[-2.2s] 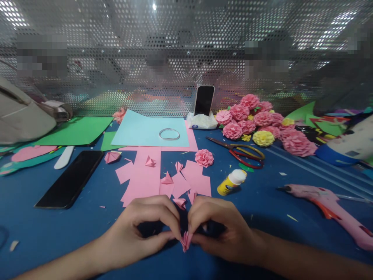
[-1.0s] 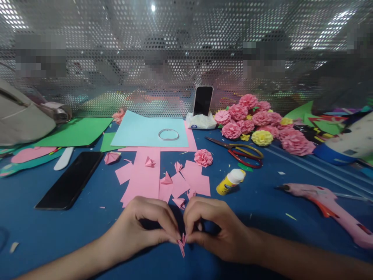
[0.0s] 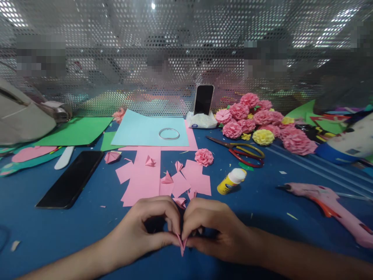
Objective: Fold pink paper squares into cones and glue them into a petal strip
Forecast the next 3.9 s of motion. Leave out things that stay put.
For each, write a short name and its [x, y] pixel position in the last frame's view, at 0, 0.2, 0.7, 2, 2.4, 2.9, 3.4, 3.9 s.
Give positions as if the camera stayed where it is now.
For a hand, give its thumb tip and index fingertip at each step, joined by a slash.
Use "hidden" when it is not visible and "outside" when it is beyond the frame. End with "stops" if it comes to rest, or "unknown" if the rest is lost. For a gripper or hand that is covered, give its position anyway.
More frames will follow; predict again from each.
folded pink paper cone: [182, 245] [182, 245] [185, 238] [185, 235] [183, 233] [182, 239] [181, 239] [182, 243]
left hand: [188, 244]/[181, 241] [187, 244]/[182, 241] [174, 239]/[186, 243] [179, 231]/[188, 236] [179, 230]/[186, 234] [177, 237]/[185, 238] [180, 238]/[181, 239] [182, 241]/[183, 243]
right hand: [190, 249]/[184, 242] [193, 247]/[184, 249] [196, 243]/[193, 247] [192, 241]/[187, 236] [187, 241]/[187, 234] [187, 243]/[182, 237] [186, 244]/[183, 239] [187, 241]/[181, 242]

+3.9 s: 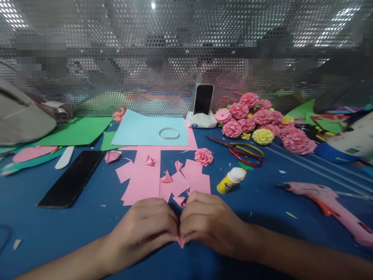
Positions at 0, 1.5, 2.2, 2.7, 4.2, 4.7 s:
folded pink paper cone: [181, 241] [182, 234] [182, 220] [179, 222] [177, 241] [183, 241]
left hand: [182, 239]/[183, 241] [183, 234]/[187, 232] [182, 218]/[173, 225] [184, 225]/[174, 243] [175, 256]/[173, 259] [169, 258]/[184, 246]
right hand: [186, 239]/[180, 241] [178, 237]/[186, 228] [180, 220]/[184, 226] [182, 219]/[181, 225] [183, 243]/[183, 252] [189, 237]/[187, 240]

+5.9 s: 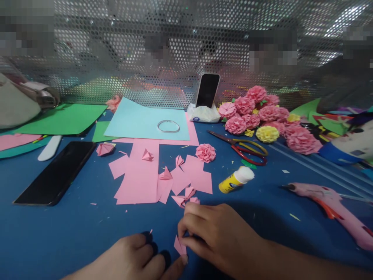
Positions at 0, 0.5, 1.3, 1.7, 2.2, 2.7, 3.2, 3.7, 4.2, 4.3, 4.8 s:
left hand: [165, 257]/[183, 255] [165, 261]/[184, 256] [166, 258]/[183, 257] [164, 259]/[183, 257] [164, 263]/[184, 258] [165, 271]/[184, 259] [167, 268]/[183, 256] [167, 272]/[182, 259] [166, 271]/[184, 258] [166, 272]/[183, 258] [161, 270]/[182, 260]
right hand: [181, 240]/[182, 238] [184, 242]/[184, 239] [186, 239]/[196, 251] [193, 252]/[198, 256] [179, 243]/[179, 243] [177, 243]/[178, 248] [181, 245]/[184, 247] [194, 271]/[190, 263] [187, 247]/[184, 244] [185, 248]/[184, 246] [181, 243]/[184, 248]

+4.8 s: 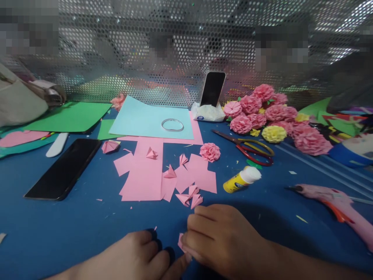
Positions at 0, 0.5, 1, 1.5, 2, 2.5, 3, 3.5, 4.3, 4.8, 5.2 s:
folded pink paper cone: [182, 242] [183, 243] [189, 246] [185, 240] [196, 242] [197, 242] [197, 241] [196, 242] [193, 240] stops
yellow glue stick: [241, 180] [241, 180] [241, 180] [241, 180] [241, 180] [233, 181] [227, 224] [211, 233] [207, 235] [206, 235] [205, 231]
left hand: [165, 267]/[186, 258] [170, 269]/[182, 258] [181, 255]/[190, 249] [174, 256]/[188, 251] [177, 271]/[195, 254] [176, 268]/[195, 254] [175, 269]/[194, 257] [177, 269]/[194, 255] [178, 277]/[191, 261] stops
right hand: [185, 241]/[189, 246] [202, 259]/[200, 268] [209, 260]/[203, 253] [209, 257]/[200, 252] [291, 167]/[276, 146] [240, 191]/[230, 188] [219, 239]/[217, 232] [205, 249]/[208, 237] [195, 249]/[213, 241] [196, 250]/[215, 244] [197, 243]/[212, 240]

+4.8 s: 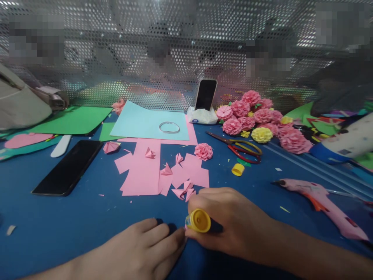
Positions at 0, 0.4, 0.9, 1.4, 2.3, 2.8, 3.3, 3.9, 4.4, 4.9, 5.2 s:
yellow glue stick: [198, 221] [197, 218] [199, 221] [210, 211] [198, 222] [199, 223] [199, 224] [220, 177] [224, 142] [218, 155] [221, 157]
left hand: [174, 256]/[184, 246] [173, 257]/[186, 245] [171, 257]/[184, 246] [172, 258]/[188, 240] [172, 259]/[184, 247] [173, 257]/[184, 246] [171, 255]/[183, 244] [172, 258]/[188, 241] [175, 258]/[186, 253] [173, 258]/[183, 255] [174, 258]/[184, 256]
right hand: [189, 233]/[204, 227] [190, 227]/[202, 224] [190, 233]/[204, 226] [200, 223]/[217, 221] [189, 233]/[197, 225] [190, 234]/[198, 225] [189, 235]/[197, 227] [216, 179]/[218, 173] [215, 144]/[216, 139] [211, 156]/[212, 151] [211, 152]/[214, 145]

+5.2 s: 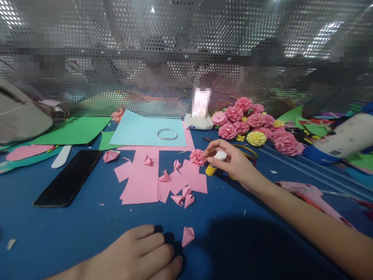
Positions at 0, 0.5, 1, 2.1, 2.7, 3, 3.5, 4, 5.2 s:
left hand: [173, 265]/[183, 262] [161, 195]/[171, 185] [179, 190]/[176, 193] [184, 199]/[184, 216] [185, 200]/[185, 215] [185, 199]/[185, 216] [184, 202]/[184, 219] [184, 202]/[184, 218] [178, 195]/[178, 209]
right hand: [207, 158]/[209, 151] [216, 174]/[209, 161] [203, 185]/[190, 181] [183, 197]/[182, 197] [182, 197]/[180, 197] [182, 196]/[182, 199] [185, 199]/[187, 208] [182, 197]/[186, 207] [182, 192]/[185, 198]

